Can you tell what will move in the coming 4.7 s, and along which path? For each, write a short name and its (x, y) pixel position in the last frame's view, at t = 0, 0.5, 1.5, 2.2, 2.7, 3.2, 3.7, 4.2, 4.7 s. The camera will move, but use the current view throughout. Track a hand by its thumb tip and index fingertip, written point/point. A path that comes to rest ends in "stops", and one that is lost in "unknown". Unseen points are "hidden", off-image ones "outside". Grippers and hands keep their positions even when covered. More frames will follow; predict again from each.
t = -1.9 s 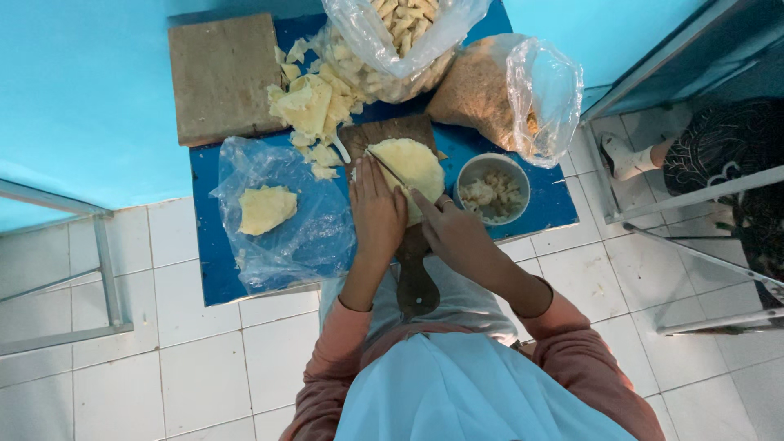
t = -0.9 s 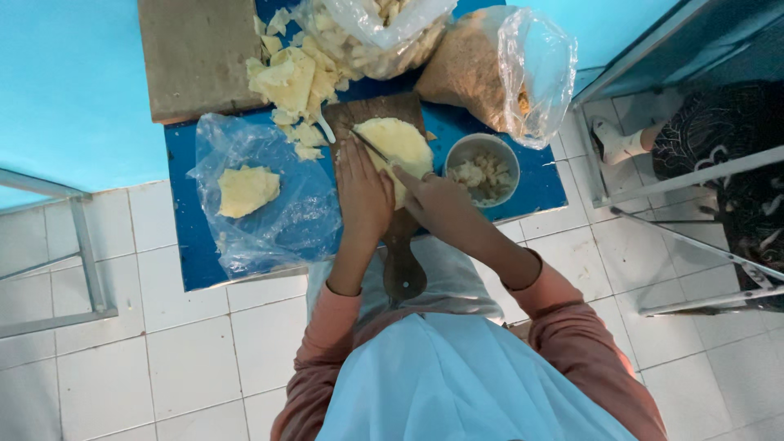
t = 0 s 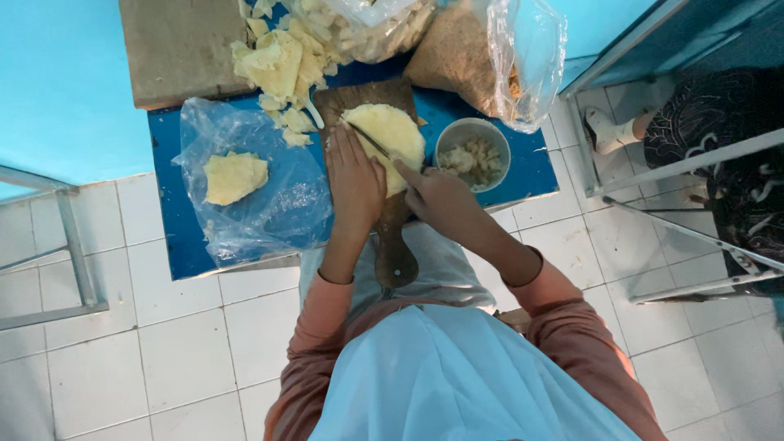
kitchen knife with wooden handle: (388, 154) (390, 159) (407, 178) (408, 176) (423, 196) (416, 188) (420, 194) (425, 196) (438, 208)
left hand: (375, 159)/(345, 122) (373, 160)/(345, 125) (384, 163)/(345, 128) (388, 169)/(347, 129) (390, 172)/(347, 129) (389, 171)/(347, 131) (389, 172)/(347, 131) (386, 164)/(349, 128) (363, 142)/(338, 119)
right hand: (408, 190)/(395, 157) (413, 198)/(401, 168) (432, 216)/(417, 183) (437, 222)/(423, 185) (441, 231)/(428, 194) (436, 227)/(426, 191) (441, 232)/(431, 197) (447, 232)/(435, 195) (458, 241)/(448, 204)

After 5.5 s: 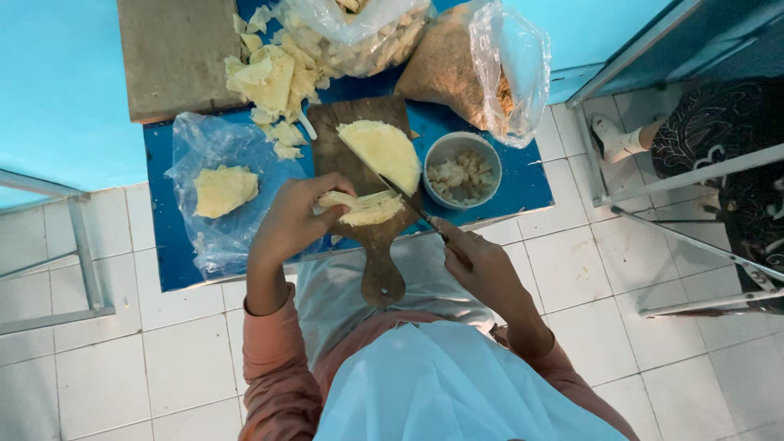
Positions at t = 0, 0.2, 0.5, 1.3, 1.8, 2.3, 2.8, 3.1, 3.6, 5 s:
kitchen knife with wooden handle: (424, 217) (427, 215) (430, 221) (459, 234) (444, 215) (392, 230) (386, 230) (390, 231) (388, 230) (385, 226)
left hand: (347, 211)/(350, 191) (347, 213)/(350, 194) (346, 211)/(349, 193) (349, 205)/(348, 188) (348, 203)/(333, 196) (340, 214)/(328, 210) (360, 224)/(356, 205) (363, 227)/(358, 206) (363, 227)/(359, 205) (369, 221)/(357, 209)
right hand: (446, 254)/(439, 216) (451, 255)/(441, 217) (449, 254)/(438, 219) (485, 268)/(471, 230) (462, 250)/(470, 208) (415, 270)/(403, 234) (414, 274)/(399, 237) (417, 280)/(404, 240) (414, 271)/(397, 231) (410, 274)/(395, 235)

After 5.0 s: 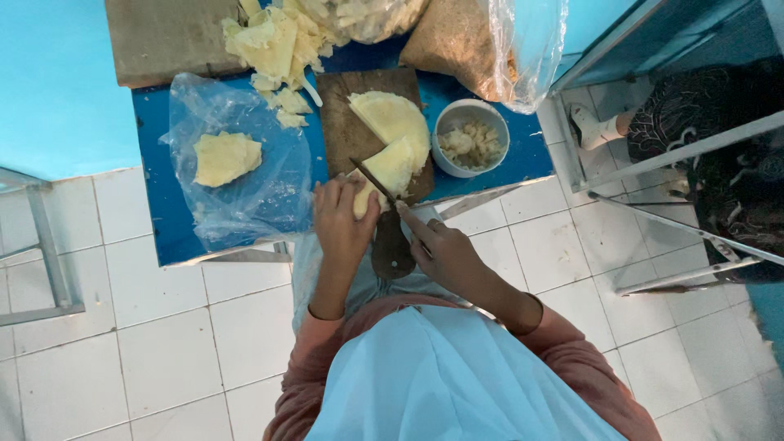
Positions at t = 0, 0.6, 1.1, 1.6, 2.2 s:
kitchen knife with wooden handle: (392, 200) (446, 244) (436, 218) (466, 200) (468, 193)
left hand: (375, 195)/(363, 183) (367, 190)/(342, 165) (358, 197)/(338, 175) (377, 159)/(364, 147) (385, 181)/(365, 164)
right hand: (418, 248)/(404, 208) (476, 286)/(457, 245) (461, 252)/(451, 215) (482, 237)/(481, 198) (484, 230)/(484, 191)

